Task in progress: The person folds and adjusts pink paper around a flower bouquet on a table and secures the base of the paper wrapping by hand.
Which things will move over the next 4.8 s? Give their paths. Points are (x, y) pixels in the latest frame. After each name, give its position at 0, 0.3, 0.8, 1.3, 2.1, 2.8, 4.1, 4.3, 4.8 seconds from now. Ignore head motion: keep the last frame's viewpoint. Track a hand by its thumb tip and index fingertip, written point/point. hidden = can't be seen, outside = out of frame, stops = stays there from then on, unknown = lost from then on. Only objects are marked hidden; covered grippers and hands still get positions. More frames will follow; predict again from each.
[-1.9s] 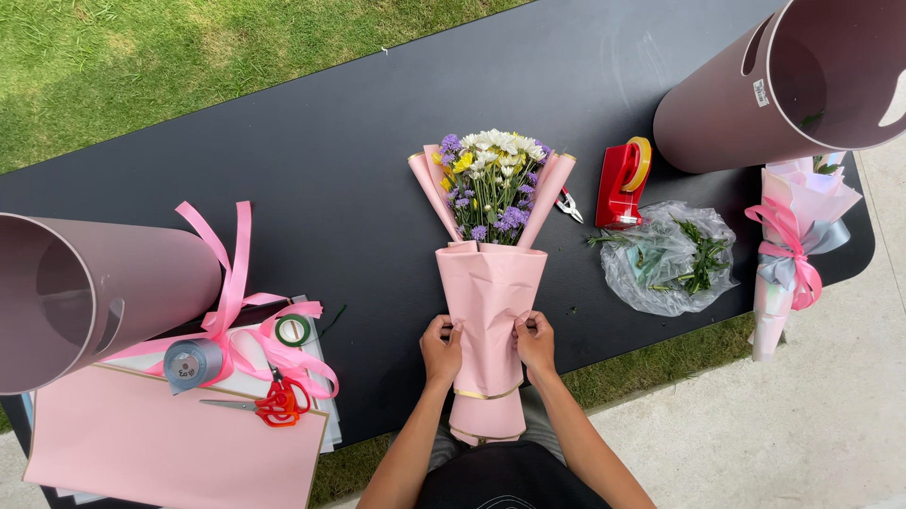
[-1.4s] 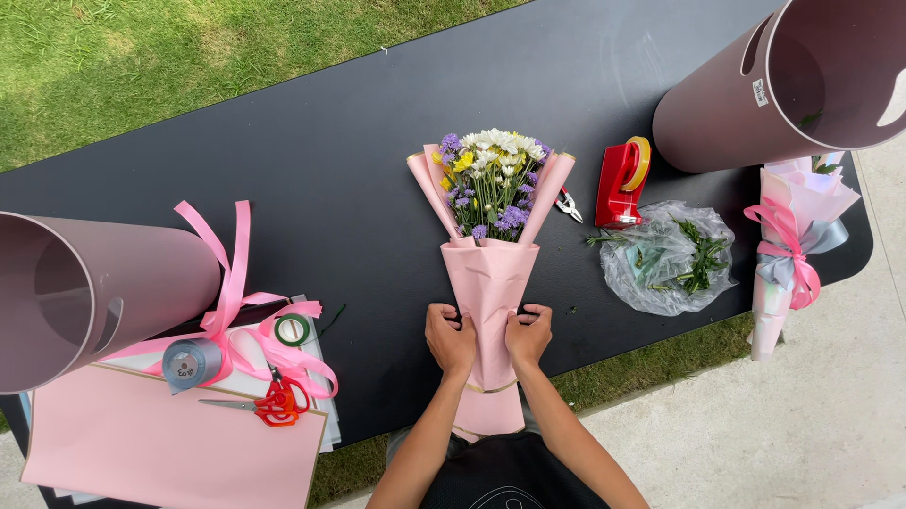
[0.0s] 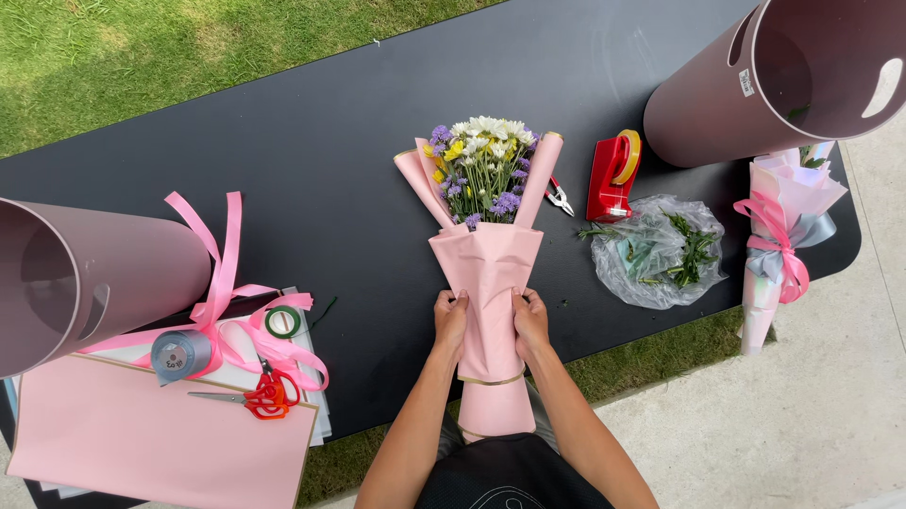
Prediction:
left hand: (459, 289)/(460, 293) (469, 289)/(469, 291) (476, 294)/(477, 291) (473, 296)/(476, 289) (476, 279)/(468, 280) (472, 283)/(475, 285) (467, 288)/(473, 298) (471, 286)/(478, 292) (475, 284)/(483, 294)
right hand: (517, 287)/(513, 289) (511, 290)/(508, 289) (508, 294)/(504, 290) (503, 295)/(494, 290) (522, 283)/(523, 285) (514, 288)/(513, 285) (515, 292)/(513, 284) (520, 289)/(512, 281) (503, 283)/(494, 294)

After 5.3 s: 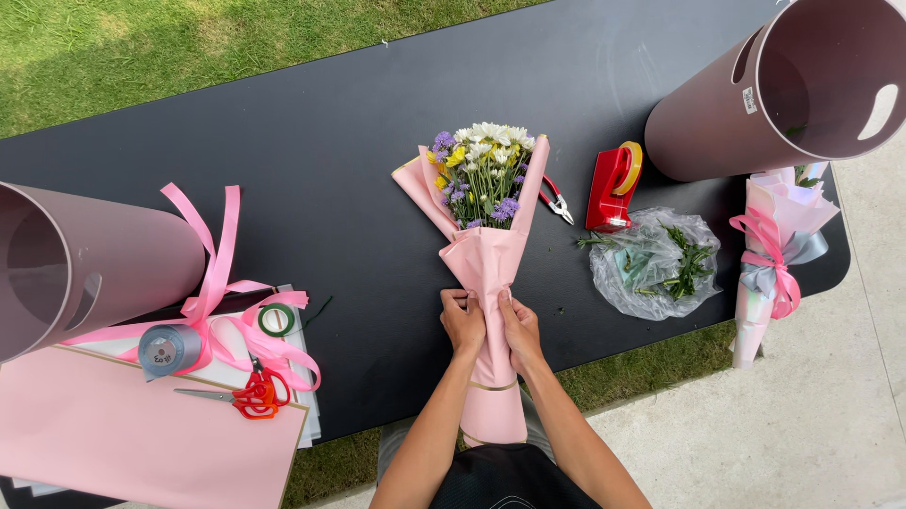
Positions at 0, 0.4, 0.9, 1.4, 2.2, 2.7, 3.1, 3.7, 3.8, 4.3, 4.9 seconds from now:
flower bouquet in pink wrap with white, yellow and purple blooms: (483, 219) (484, 219) (487, 220) (489, 214) (482, 221) (484, 220) (469, 214) (470, 221) (470, 221) (461, 220) (471, 228)
small pink wrapping sheet with gold edge: (490, 305) (491, 305) (490, 301) (486, 300) (485, 306) (483, 300) (480, 299) (477, 303) (475, 303) (467, 306) (475, 307)
left hand: (470, 293)/(464, 295) (471, 300)/(477, 297) (485, 298)/(473, 285) (480, 281)/(472, 282) (465, 280)/(452, 287) (479, 300)/(470, 286) (477, 298)/(468, 279) (474, 295)/(454, 271) (466, 296)/(454, 272) (449, 293)/(451, 297) (483, 300)/(450, 291)
right hand: (500, 288)/(490, 299) (502, 288)/(490, 299) (482, 294)/(487, 290) (492, 294)/(490, 289) (481, 294)/(482, 288) (483, 297)/(482, 290) (488, 293)/(482, 287) (499, 291)/(485, 287) (500, 291)/(488, 286) (482, 294)/(481, 283) (492, 293)/(498, 284)

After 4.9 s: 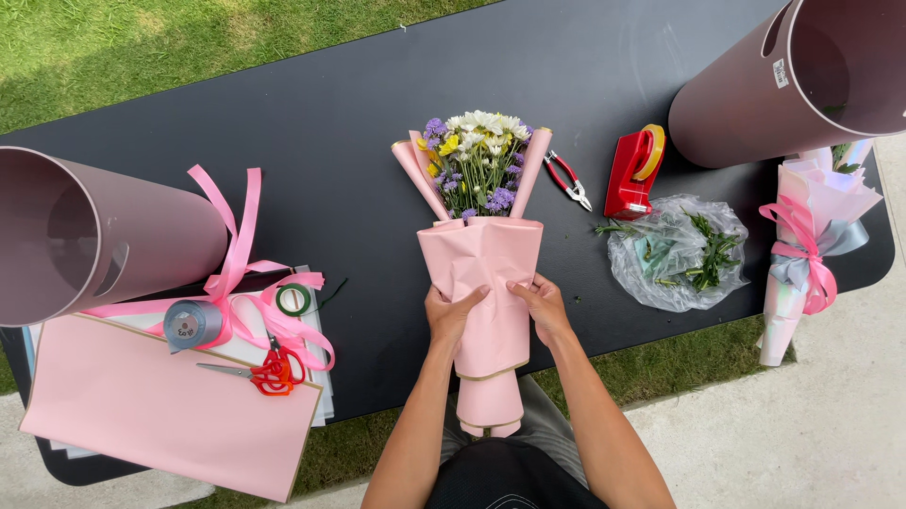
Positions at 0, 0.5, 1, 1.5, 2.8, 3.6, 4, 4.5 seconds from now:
small pink wrapping sheet with gold edge: (487, 296) (492, 304) (491, 305) (490, 295) (388, 327) (386, 325) (344, 344) (351, 315)
left hand: (494, 288)/(462, 279) (480, 311)/(474, 293) (464, 291)/(466, 290) (432, 285)/(433, 277) (366, 354)/(367, 343) (339, 354)/(330, 335) (372, 351)/(355, 327) (416, 300)/(422, 306)
right hand: (504, 282)/(511, 274) (502, 300)/(508, 286) (515, 296)/(519, 288) (532, 283)/(536, 267) (371, 364)/(384, 345) (422, 320)/(422, 321) (440, 324)/(442, 319) (403, 349)/(439, 306)

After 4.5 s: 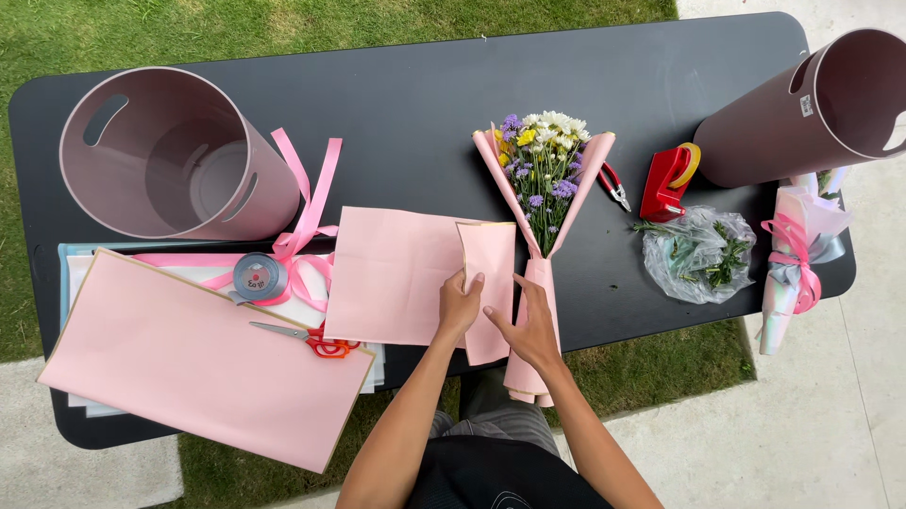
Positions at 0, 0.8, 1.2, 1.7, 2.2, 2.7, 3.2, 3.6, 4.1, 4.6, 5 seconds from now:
small pink wrapping sheet with gold edge: (425, 280) (414, 284) (404, 301) (408, 304) (407, 298) (409, 297) (407, 295) (407, 296) (421, 317) (432, 331) (429, 318)
left hand: (483, 273)/(485, 279) (413, 343)/(407, 322) (381, 370)/(348, 350) (366, 394)/(380, 361) (379, 369)/(381, 365) (356, 360)/(327, 350) (449, 365)/(433, 321) (447, 353)/(428, 311) (451, 363)/(431, 320) (450, 363)/(437, 326) (440, 384)/(443, 331)
right hand: (485, 308)/(513, 275) (498, 281)/(503, 270) (478, 298)/(478, 274) (499, 306)/(466, 300) (486, 297)/(481, 297) (485, 291)/(479, 292) (469, 268)/(458, 243) (417, 254)/(400, 211) (441, 267)/(433, 270) (444, 304)/(437, 283) (441, 273)/(427, 272)

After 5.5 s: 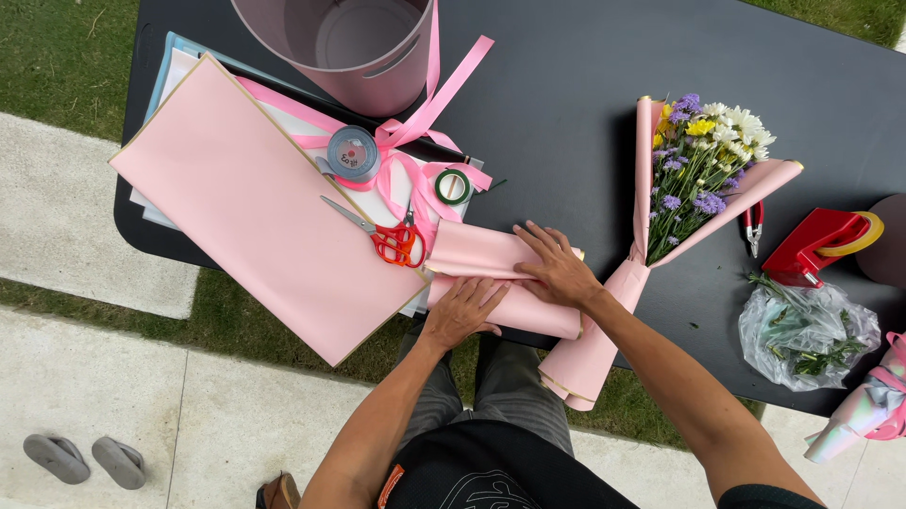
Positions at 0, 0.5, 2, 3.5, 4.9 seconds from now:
small pink wrapping sheet with gold edge: (503, 280) (507, 271) (492, 282) (507, 270) (481, 283)
left hand: (506, 332)/(510, 284) (503, 320)/(505, 285) (501, 286)/(449, 279) (467, 278)/(437, 254) (476, 266)/(445, 253)
right hand: (518, 281)/(513, 270) (522, 265)/(514, 259) (519, 293)/(527, 248) (562, 279)/(568, 264) (486, 289)/(521, 264)

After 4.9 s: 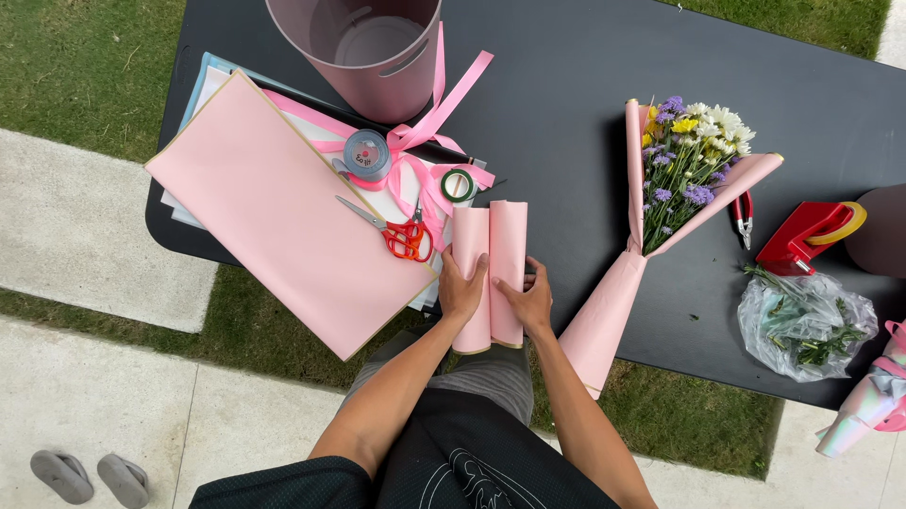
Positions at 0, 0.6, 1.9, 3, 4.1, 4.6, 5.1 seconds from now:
small pink wrapping sheet with gold edge: (490, 274) (491, 282) (494, 273) (499, 269) (509, 269) (553, 285) (628, 289)
left hand: (485, 253)/(455, 245) (479, 257)/(457, 254) (479, 273)/(496, 221) (521, 252)/(498, 216) (504, 226)/(502, 234) (555, 218)/(566, 250) (630, 243)/(620, 245)
right hand: (494, 282)/(527, 259) (499, 300)/(521, 263) (500, 294)/(536, 260) (493, 289)/(525, 273) (519, 265)/(536, 255) (565, 274)/(568, 259) (659, 266)/(662, 275)

